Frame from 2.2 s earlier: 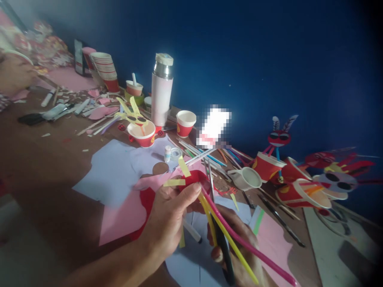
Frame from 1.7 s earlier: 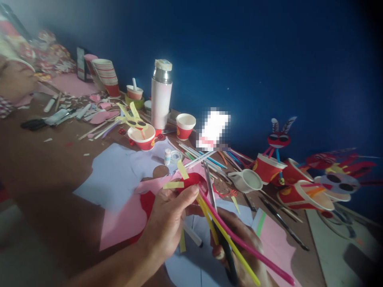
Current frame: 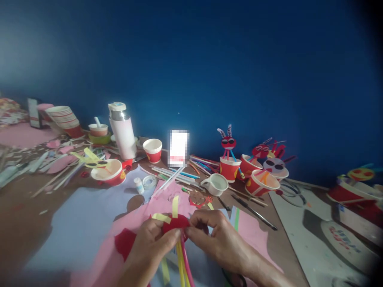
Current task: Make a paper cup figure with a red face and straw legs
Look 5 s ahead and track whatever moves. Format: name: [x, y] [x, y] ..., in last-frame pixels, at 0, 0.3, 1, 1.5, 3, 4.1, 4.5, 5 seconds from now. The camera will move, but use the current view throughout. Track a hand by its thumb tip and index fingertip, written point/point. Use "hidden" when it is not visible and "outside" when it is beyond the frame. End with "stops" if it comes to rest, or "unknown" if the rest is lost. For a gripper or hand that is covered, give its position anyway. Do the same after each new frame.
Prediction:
red paper face with yellow ears and straw legs: [180, 237] [183, 235] [176, 223] [175, 227] [181, 230] [186, 222] [184, 223] [183, 223]
left hand: [182, 227]/[180, 227] [184, 226]/[188, 232] [176, 222]/[178, 227] [167, 216]/[167, 219] [176, 221]/[174, 227] [186, 228]/[188, 219] [187, 227]/[185, 227] [187, 227]/[188, 221]
right hand: [187, 231]/[192, 242] [190, 227]/[198, 240] [195, 212]/[188, 210] [177, 234]/[179, 218] [183, 216]/[186, 225] [192, 210]/[191, 217] [189, 211]/[190, 217] [191, 211]/[188, 213]

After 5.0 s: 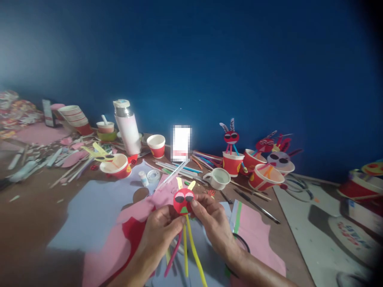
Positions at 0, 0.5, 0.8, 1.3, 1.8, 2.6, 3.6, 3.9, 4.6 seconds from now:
red paper face with yellow ears and straw legs: [185, 212] [187, 217] [187, 215] [177, 207] [178, 205] [183, 205] [180, 211] [178, 215] [179, 216]
left hand: [188, 215]/[189, 211] [190, 221]/[190, 217] [188, 216]/[191, 215] [179, 207]/[177, 217] [178, 207]/[176, 216] [173, 215]/[182, 214] [181, 211]/[184, 201] [179, 210]/[182, 211] [185, 212]/[187, 208]
right hand: [192, 200]/[190, 203] [186, 207]/[185, 212] [185, 207]/[185, 212] [197, 198]/[191, 196] [182, 220]/[177, 205] [188, 209]/[186, 208] [183, 217]/[186, 215] [181, 219]/[184, 219] [187, 208]/[187, 210]

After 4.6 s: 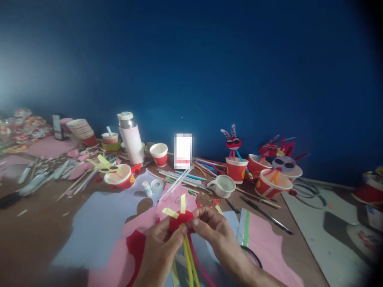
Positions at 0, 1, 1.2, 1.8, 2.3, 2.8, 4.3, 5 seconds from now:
left hand: [191, 225]/[193, 220] [184, 222]/[188, 230] [187, 225]/[189, 227] [194, 229]/[192, 227] [192, 226]/[194, 222] [197, 231]/[196, 224] [191, 226]/[195, 226] [196, 227]/[193, 232]
right hand: [193, 220]/[193, 222] [196, 215]/[201, 222] [195, 216]/[199, 224] [193, 218]/[197, 225] [195, 218]/[194, 222] [191, 222]/[194, 230] stops

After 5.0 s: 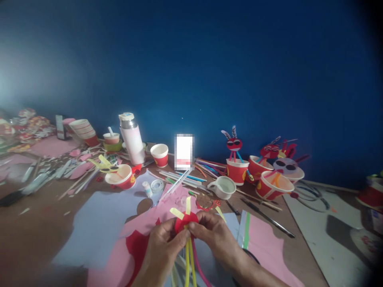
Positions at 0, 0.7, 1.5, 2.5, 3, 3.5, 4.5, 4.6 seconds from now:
left hand: [195, 228]/[192, 233] [185, 220]/[185, 229] [187, 227]/[185, 235] [187, 228]/[186, 236] [190, 233]/[189, 238] [188, 227]/[189, 235] [188, 225]/[190, 228] [187, 224]/[189, 230]
right hand: [188, 226]/[192, 231] [193, 220]/[197, 226] [190, 224]/[188, 234] [190, 223]/[194, 231] [191, 223]/[193, 233] [188, 227]/[192, 235] [195, 214]/[195, 230] [200, 211]/[198, 234]

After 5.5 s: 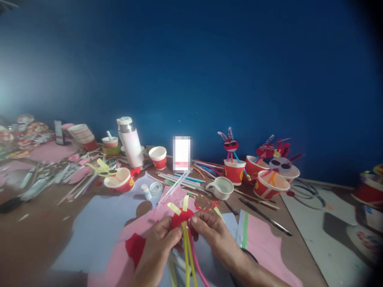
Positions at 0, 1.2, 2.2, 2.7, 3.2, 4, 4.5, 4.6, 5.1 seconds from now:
red paper face with yellow ears and straw legs: [184, 225] [189, 219] [173, 253] [188, 260] [190, 233] [192, 229] stops
left hand: [186, 226]/[189, 228] [182, 224]/[189, 227] [171, 241]/[178, 245] unknown
right hand: [191, 217]/[191, 234] [189, 216]/[192, 225] [193, 240]/[179, 217] [190, 246]/[187, 243] [192, 222]/[192, 225] [193, 220]/[194, 222] [193, 223]/[199, 229] stops

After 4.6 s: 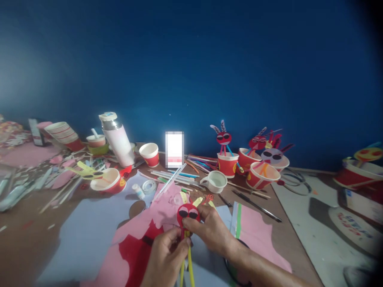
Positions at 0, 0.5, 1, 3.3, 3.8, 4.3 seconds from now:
red paper face with yellow ears and straw legs: [188, 227] [188, 227] [187, 230] [155, 216] [156, 217] [151, 212]
left hand: [190, 237]/[187, 249] [193, 238]/[189, 249] [188, 235]/[185, 244] [157, 211]/[158, 217] unknown
right hand: [187, 221]/[194, 226] [188, 220]/[195, 227] [185, 223]/[188, 229] [174, 257]/[186, 253] [180, 257]/[182, 271] [186, 229]/[185, 237]

